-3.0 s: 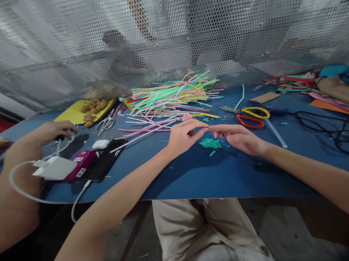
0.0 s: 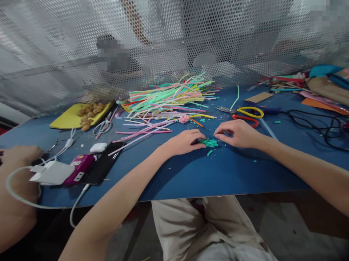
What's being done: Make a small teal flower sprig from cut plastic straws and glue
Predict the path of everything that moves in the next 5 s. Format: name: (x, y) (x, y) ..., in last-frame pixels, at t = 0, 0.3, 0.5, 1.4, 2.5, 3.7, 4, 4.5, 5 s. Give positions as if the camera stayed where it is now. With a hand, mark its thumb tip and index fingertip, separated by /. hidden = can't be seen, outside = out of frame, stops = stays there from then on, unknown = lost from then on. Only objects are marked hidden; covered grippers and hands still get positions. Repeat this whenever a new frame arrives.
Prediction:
teal sprig of short pieces on a thin wire: (210, 144) (209, 144) (210, 143) (207, 131) (210, 134) (210, 133) (210, 133) stops
left hand: (206, 147)/(206, 142) (207, 147)/(206, 143) (207, 147)/(205, 143) (198, 134)/(196, 135) (198, 134)/(197, 137) stops
right hand: (218, 137)/(217, 138) (212, 142)/(210, 140) (212, 139)/(212, 140) (222, 126)/(220, 124) (221, 132)/(221, 133) (212, 136)/(210, 130) (212, 136)/(212, 132) stops

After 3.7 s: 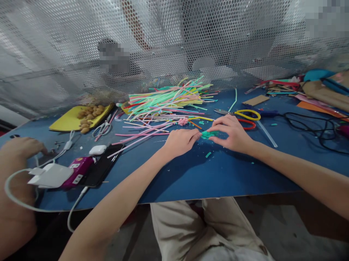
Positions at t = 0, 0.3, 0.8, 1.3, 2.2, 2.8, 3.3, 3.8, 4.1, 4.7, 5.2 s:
teal sprig of short pieces on a thin wire: (209, 135) (209, 135) (208, 135) (206, 135) (207, 131) (210, 127) (210, 125) (210, 124) (209, 122) (212, 130) (214, 133)
left hand: (198, 134)/(196, 139) (199, 135)/(195, 140) (199, 135)/(196, 140) (199, 136)/(195, 140) (203, 136)/(199, 138) (202, 133)/(201, 139) (201, 133)/(201, 138) (201, 133)/(200, 136) (199, 131)/(199, 132) (201, 134)/(202, 132) (203, 136)/(202, 135)
right hand: (211, 138)/(208, 133) (210, 138)/(210, 134) (210, 138)/(210, 134) (209, 136)/(211, 136) (210, 134)/(212, 134) (214, 130)/(214, 132) (213, 130)/(212, 130) (213, 129)/(211, 129) (214, 130)/(210, 129) (212, 138)/(208, 116) (209, 140)/(206, 130)

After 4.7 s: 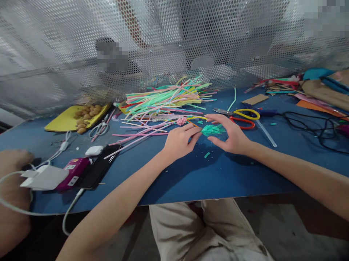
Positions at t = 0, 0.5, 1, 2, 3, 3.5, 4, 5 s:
teal sprig of short pieces on a thin wire: (211, 130) (213, 133) (213, 135) (209, 134) (206, 136) (204, 136) (205, 133) (196, 136)
left hand: (199, 134)/(201, 132) (201, 136)/(201, 135) (201, 136)/(201, 135) (204, 145)/(201, 135) (201, 142)/(202, 133) (199, 138)/(201, 132) (203, 142)/(203, 128) (203, 154)/(204, 128)
right hand: (210, 139)/(207, 116) (208, 140)/(205, 130) (209, 139)/(205, 133) (210, 138)/(205, 132) (210, 143)/(204, 131) (210, 140)/(207, 134) (211, 135)/(208, 131) (208, 151)/(209, 152)

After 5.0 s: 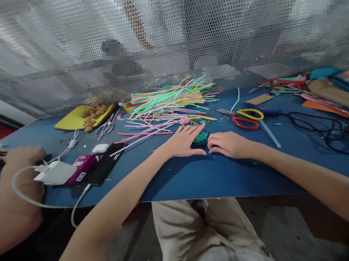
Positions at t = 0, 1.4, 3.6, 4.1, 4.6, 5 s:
short teal piece: (210, 152) (214, 143) (223, 115) (218, 120) (218, 117) (221, 113)
left hand: (206, 153)/(207, 127) (181, 127)/(180, 113) (165, 91)/(166, 89) (155, 99)/(155, 101) (156, 91)/(156, 88) (171, 84)/(172, 83)
right hand: (210, 150)/(212, 152) (216, 143)/(213, 144) (221, 121)/(217, 110) (218, 124)/(214, 117) (218, 122)/(214, 117) (220, 118)/(219, 119)

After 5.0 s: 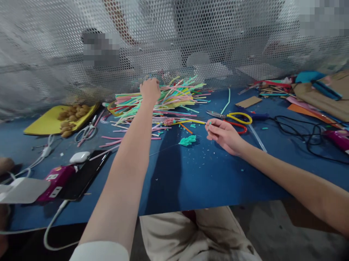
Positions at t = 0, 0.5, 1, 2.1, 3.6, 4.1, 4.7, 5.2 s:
long teal stem: hidden (159, 81) (156, 65) (195, 87) (173, 82) (213, 117) (190, 101) (226, 97)
short teal piece: (209, 123) (213, 117) (212, 118) (197, 144) (195, 151) (197, 147) (198, 143) hidden
left hand: (160, 86)/(161, 84) (164, 90)/(162, 90) (129, 56)/(139, 74) (201, 136)/(199, 137) (196, 139)/(195, 138) (201, 145)/(203, 139) (198, 141)/(199, 140) (202, 145)/(195, 137)
right hand: (209, 127)/(208, 127) (211, 121)/(210, 121) (212, 123)/(211, 122) (202, 144)/(200, 145) (196, 155)/(195, 155) (199, 146)/(198, 146) (198, 150)/(204, 144) (200, 142)/(197, 142)

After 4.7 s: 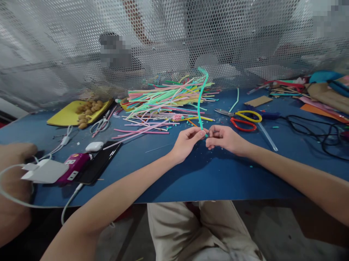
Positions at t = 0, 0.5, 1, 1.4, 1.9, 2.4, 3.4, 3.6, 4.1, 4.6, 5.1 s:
long teal stem: (201, 94) (237, 90) (226, 63) (249, 86) (225, 73) (195, 62) (192, 41) (202, 49) (210, 56) (233, 101) (243, 97)
scissors with red and yellow handles: (238, 118) (238, 118) (238, 118) (238, 118) (238, 118) (238, 118) (231, 117) (227, 120) (222, 130) (219, 135) (218, 138)
left hand: (206, 133)/(208, 133) (211, 137)/(203, 131) (211, 140)/(210, 138) (214, 145)/(213, 144) (214, 144)/(211, 146) (195, 121)/(195, 123) (190, 116)/(191, 118) (190, 116)/(190, 118) (195, 121)/(196, 123) (201, 128)/(202, 131) (201, 130)/(201, 134)
right hand: (206, 142)/(212, 138) (208, 135)/(205, 136) (208, 136)/(210, 136) (208, 138)/(207, 137) (209, 134)/(204, 132) (238, 122)/(237, 112) (222, 128)/(234, 126) (219, 131)/(232, 127) (216, 142)/(225, 137) (212, 147)/(220, 141) (210, 151)/(220, 144)

